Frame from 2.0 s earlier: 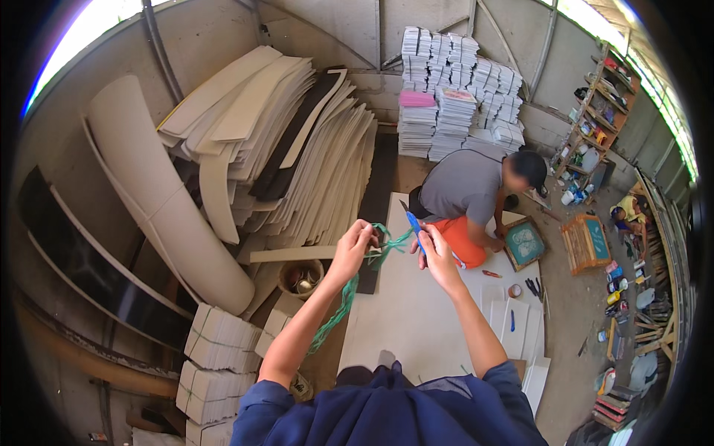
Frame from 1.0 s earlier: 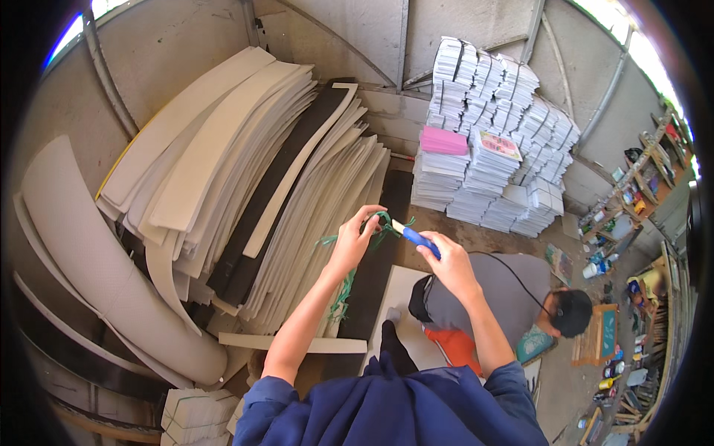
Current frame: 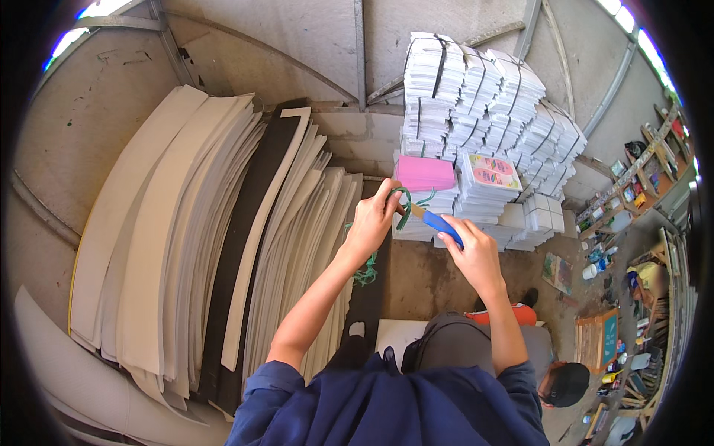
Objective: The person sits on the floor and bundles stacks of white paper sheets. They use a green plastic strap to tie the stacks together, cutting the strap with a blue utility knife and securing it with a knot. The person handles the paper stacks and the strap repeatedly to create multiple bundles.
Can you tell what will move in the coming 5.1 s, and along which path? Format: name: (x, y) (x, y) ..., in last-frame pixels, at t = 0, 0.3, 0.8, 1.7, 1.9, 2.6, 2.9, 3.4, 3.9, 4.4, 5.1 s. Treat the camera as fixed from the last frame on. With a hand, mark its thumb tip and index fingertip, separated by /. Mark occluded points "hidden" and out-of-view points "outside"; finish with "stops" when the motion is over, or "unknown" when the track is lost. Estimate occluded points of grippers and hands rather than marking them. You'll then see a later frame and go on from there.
blue utility knife: (437, 223) (414, 191) (405, 160) (451, 175) (451, 168) (452, 198) (480, 215) (464, 216) (443, 248) (432, 269) (410, 277)
tangled bunch of green plastic straps: (385, 229) (365, 203) (357, 175) (414, 194) (414, 190) (438, 185) (422, 200) (448, 210) (428, 241) (397, 251) (391, 267)
left hand: (399, 194)/(398, 188) (387, 177)/(386, 175) (388, 159)/(388, 165) (441, 166)/(436, 174) (443, 158)/(436, 166) (447, 179)/(440, 183) (433, 181)/(426, 186) (449, 205)/(446, 204) (431, 233)/(428, 233) (397, 241)/(390, 234) (399, 259)/(397, 258)
right hand: (445, 235)/(449, 220) (421, 206)/(426, 190) (413, 175)/(421, 163) (452, 183)/(460, 178) (452, 175)/(460, 174) (451, 194)/(456, 200) (477, 211)/(480, 220) (455, 206)/(458, 211) (436, 235)/(438, 237) (428, 254)/(431, 256) (407, 275)/(411, 275)

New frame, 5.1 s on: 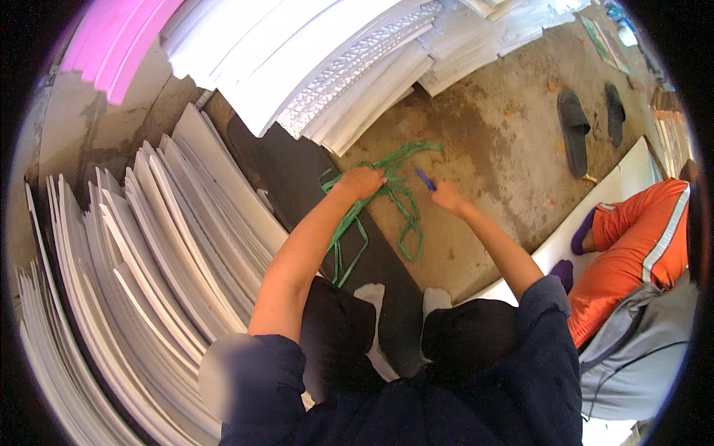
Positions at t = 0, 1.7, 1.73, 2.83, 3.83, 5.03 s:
blue utility knife: (426, 181) (433, 200) stops
tangled bunch of green plastic straps: (379, 195) (357, 220) stops
single green plastic strap: hidden (409, 124) (414, 119) (396, 90) (382, 179) (395, 152)
left hand: (385, 181)/(377, 178) (396, 132)/(399, 131) (389, 133)/(392, 133) (360, 130)/(374, 139) (376, 133)/(390, 133) (350, 125)/(361, 127)
right hand: (422, 193)/(429, 182) (407, 102)/(387, 93) (423, 93)/(398, 86) (396, 173)/(385, 145) (398, 149)/(397, 103) (453, 99)/(436, 87)

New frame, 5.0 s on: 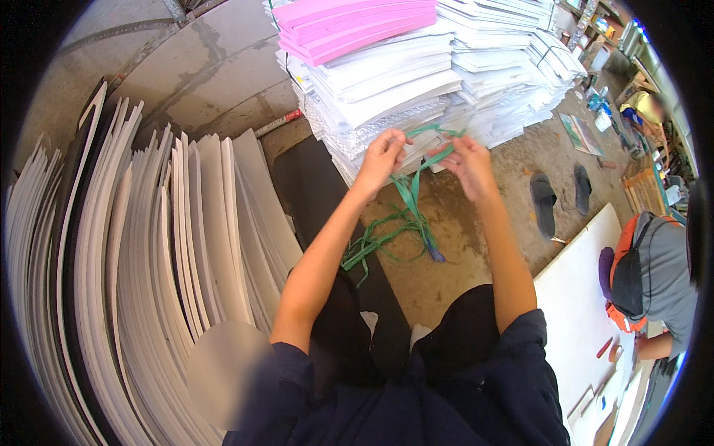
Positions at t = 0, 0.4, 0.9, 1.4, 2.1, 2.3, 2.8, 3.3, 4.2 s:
single green plastic strap: (422, 167) (434, 217) (415, 267) (406, 238) (470, 215) (476, 209) (492, 212) (491, 230) (507, 236)
left hand: (404, 141)/(407, 147) (306, 204)/(304, 200) (381, 240)/(381, 229) (394, 237)/(390, 240) (365, 207)/(354, 190) (402, 223)/(384, 216) (439, 194)/(432, 200) (451, 237)/(448, 233) (324, 217)/(311, 216)
right hand: (457, 141)/(448, 138) (553, 205)/(548, 202) (452, 246)/(455, 237) (412, 241)/(411, 238) (528, 217)/(520, 221) (537, 207)/(527, 212) (559, 230)/(548, 234) (556, 222)/(547, 225) (580, 224)/(575, 220)

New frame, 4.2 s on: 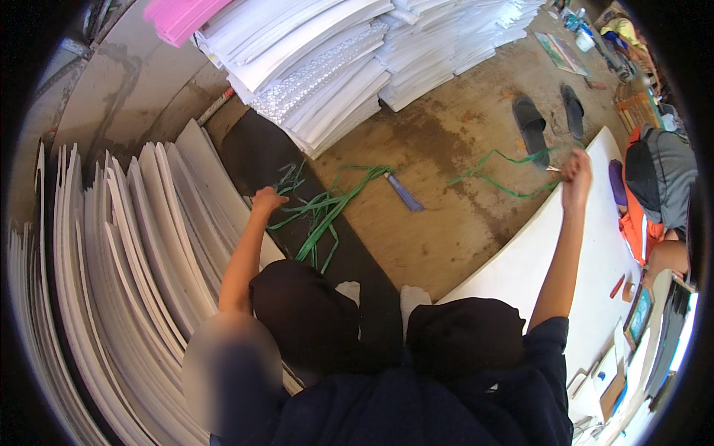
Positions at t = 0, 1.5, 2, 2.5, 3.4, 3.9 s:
single green plastic strap: (491, 173) (354, 119) (371, 109) (377, 89) (376, 91) (390, 93)
left hand: (280, 189)/(268, 191) (293, 96)/(279, 86) (341, 105)/(341, 105) (327, 97)/(333, 107) (360, 94)/(378, 99) (387, 111)/(386, 111)
right hand: (579, 154)/(573, 149) (402, 120)/(406, 139) (402, 125)/(411, 139) (438, 92)/(450, 115) (389, 117)/(404, 122) (415, 93)/(422, 96)

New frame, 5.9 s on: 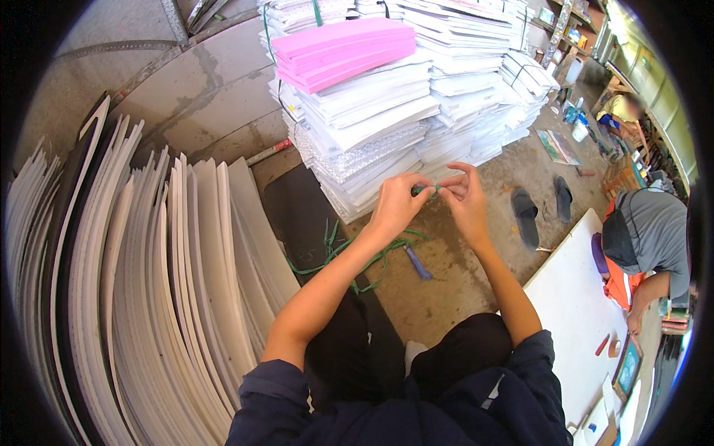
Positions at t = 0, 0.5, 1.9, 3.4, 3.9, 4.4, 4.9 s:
single green plastic strap: (431, 190) (434, 185) (443, 194) (441, 208) (456, 184) (435, 199) (445, 196)
left hand: (433, 189)/(429, 184) (433, 186)/(430, 180) (434, 197)/(430, 195) (441, 202)/(437, 207) (395, 166)/(396, 183) (435, 187)/(435, 187) (445, 199)/(440, 192)
right hand: (447, 187)/(454, 166) (446, 185)/(455, 168) (453, 191)/(458, 181) (450, 210)/(454, 188) (541, 224)/(551, 218) (448, 200)/(457, 179) (454, 190)/(466, 174)

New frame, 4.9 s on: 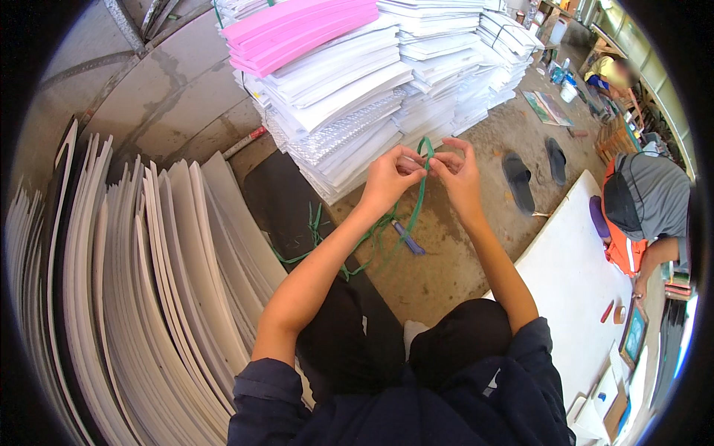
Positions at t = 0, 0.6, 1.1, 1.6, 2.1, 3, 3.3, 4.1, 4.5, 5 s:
single green plastic strap: (425, 167) (424, 179) (427, 174) (430, 181) (436, 182) (440, 205) (433, 243) (434, 253) (435, 227) (451, 178)
left hand: (425, 171)/(420, 163) (428, 170)/(422, 173) (431, 172)/(422, 167) (423, 170)/(420, 166) (429, 171)/(427, 171) (281, 185)/(277, 181) (265, 205)/(263, 199) (423, 275)/(416, 252) (401, 226)/(404, 232) (315, 166)/(309, 175)
right hand: (434, 160)/(447, 142) (438, 165)/(451, 146) (439, 166)/(454, 150) (437, 169)/(453, 151) (437, 173)/(452, 152) (584, 223)/(582, 219) (566, 232)/(574, 233) (427, 257)/(428, 246) (465, 228)/(463, 220) (564, 202)/(564, 194)

